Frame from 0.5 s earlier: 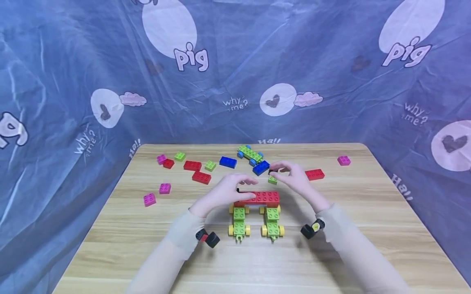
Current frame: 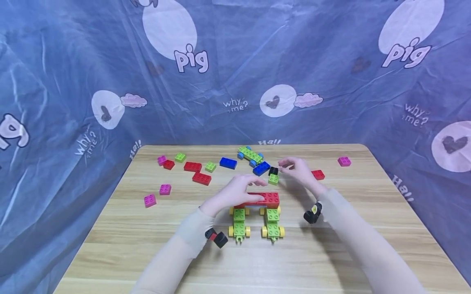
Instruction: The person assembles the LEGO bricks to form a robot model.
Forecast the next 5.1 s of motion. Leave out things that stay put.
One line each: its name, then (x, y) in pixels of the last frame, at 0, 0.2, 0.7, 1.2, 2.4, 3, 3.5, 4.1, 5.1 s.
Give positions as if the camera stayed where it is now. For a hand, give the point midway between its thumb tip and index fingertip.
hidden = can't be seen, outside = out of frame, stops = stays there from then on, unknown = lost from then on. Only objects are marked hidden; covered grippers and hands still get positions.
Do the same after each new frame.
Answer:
black square brick: (274, 171) (274, 171) (274, 171) (274, 170) (280, 170) (283, 168) (282, 177) (282, 192) (279, 194)
right hand: (285, 167) (285, 167) (281, 168) (283, 168) (285, 170) (289, 168) (287, 178) (286, 194) (284, 196)

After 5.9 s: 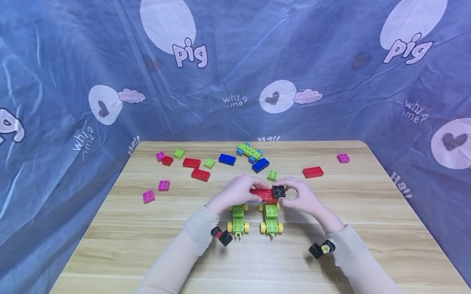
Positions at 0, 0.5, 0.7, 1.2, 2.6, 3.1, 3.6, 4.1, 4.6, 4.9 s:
left hand: (271, 195) (271, 195) (271, 195) (270, 185) (215, 161) stops

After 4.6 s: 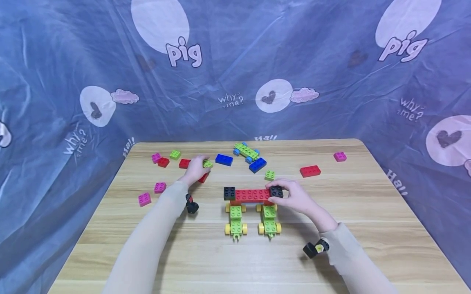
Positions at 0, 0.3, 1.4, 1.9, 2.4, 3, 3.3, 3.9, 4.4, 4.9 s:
lime green square brick: (208, 164) (209, 164) (214, 163) (229, 168) (243, 187) (244, 191) stops
left hand: (213, 162) (214, 164) (220, 161) (236, 168) (251, 187) (253, 191) stops

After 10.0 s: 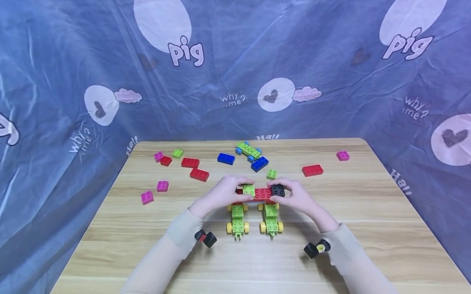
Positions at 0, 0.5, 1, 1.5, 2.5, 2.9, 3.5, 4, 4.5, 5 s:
lime green square brick: (272, 174) (272, 174) (272, 174) (272, 174) (271, 175) (271, 174) (273, 173) (274, 166) (266, 177) (264, 187)
right hand: (274, 192) (274, 191) (287, 174) (284, 170) (277, 175) (277, 176) (278, 174) (279, 168) (271, 179) (268, 188)

